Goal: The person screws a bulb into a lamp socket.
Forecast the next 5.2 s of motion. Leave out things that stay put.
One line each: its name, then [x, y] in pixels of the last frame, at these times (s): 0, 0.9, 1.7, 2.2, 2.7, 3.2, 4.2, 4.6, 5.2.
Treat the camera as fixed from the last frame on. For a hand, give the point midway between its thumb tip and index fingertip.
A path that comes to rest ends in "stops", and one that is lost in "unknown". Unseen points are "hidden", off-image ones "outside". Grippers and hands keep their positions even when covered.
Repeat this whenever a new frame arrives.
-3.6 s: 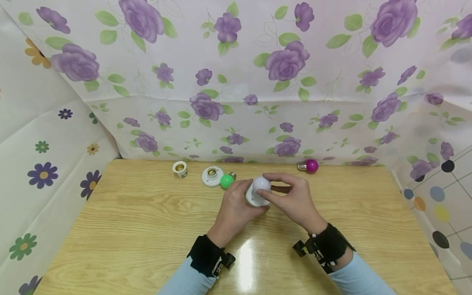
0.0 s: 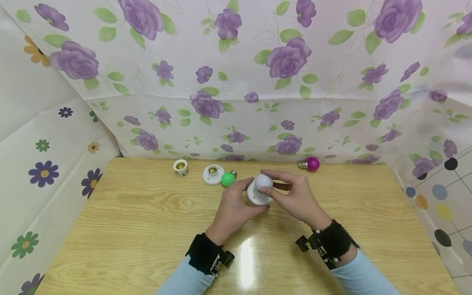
white light bulb: [263, 183] [263, 182] [263, 183] [264, 182] [264, 182] [263, 180] [254, 172] [257, 175] [260, 178]
white round-base lamp socket: [257, 195] [257, 194] [257, 196] [258, 196] [259, 196] [258, 192] [254, 185] [257, 187] [260, 190]
left hand: [260, 191] [260, 190] [260, 191] [261, 192] [260, 192] [259, 189] [252, 182] [255, 185] [256, 189]

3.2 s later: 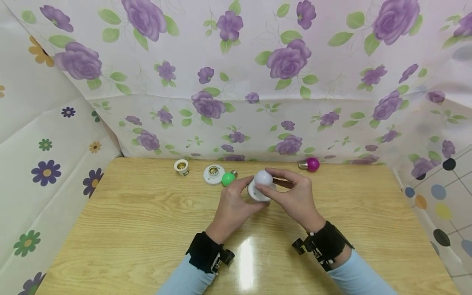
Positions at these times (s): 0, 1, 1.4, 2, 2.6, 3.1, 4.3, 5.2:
white light bulb: [263, 179] [254, 172] [258, 174] [261, 178] [268, 181] [296, 175] [340, 169] [342, 174]
white round-base lamp socket: [258, 192] [255, 184] [258, 186] [261, 189] [264, 191] [291, 185] [334, 179] [335, 183]
left hand: [260, 188] [253, 182] [255, 185] [256, 188] [255, 188] [237, 176] [232, 180] [232, 182]
right hand: [261, 179] [268, 180] [264, 185] [261, 187] [265, 190] [290, 185] [331, 180] [331, 185]

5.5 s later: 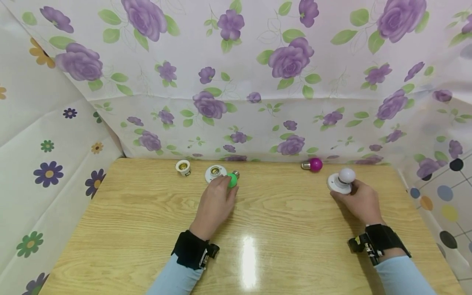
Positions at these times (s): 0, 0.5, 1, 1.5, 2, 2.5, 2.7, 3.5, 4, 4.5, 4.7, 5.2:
white round-base lamp socket: [215, 173] [215, 173] [215, 173] [216, 173] [217, 173] [218, 173] [217, 174] [219, 172] [232, 179] [243, 186] stops
left hand: [233, 182] [224, 177] [214, 170] [212, 172] [213, 173] [216, 173] [216, 174] [219, 174] [232, 180] [241, 185] stops
right hand: [334, 187] [340, 175] [318, 171] [291, 182] [287, 187] [285, 190] [284, 190] [288, 185] [299, 173] [301, 167] stops

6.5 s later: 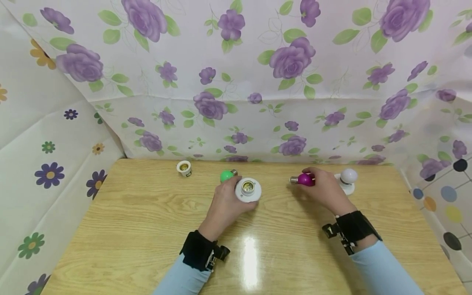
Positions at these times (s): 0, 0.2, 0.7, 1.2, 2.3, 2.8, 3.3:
white round-base lamp socket: [249, 189] [249, 189] [254, 192] [258, 191] [257, 197] stops
magenta light bulb: [305, 179] [300, 177] [294, 171] [280, 176] [264, 185] stops
left hand: [247, 189] [247, 188] [253, 193] [256, 193] [259, 194] stops
right hand: [295, 178] [292, 176] [285, 170] [274, 177] [259, 187] [258, 188] [260, 184]

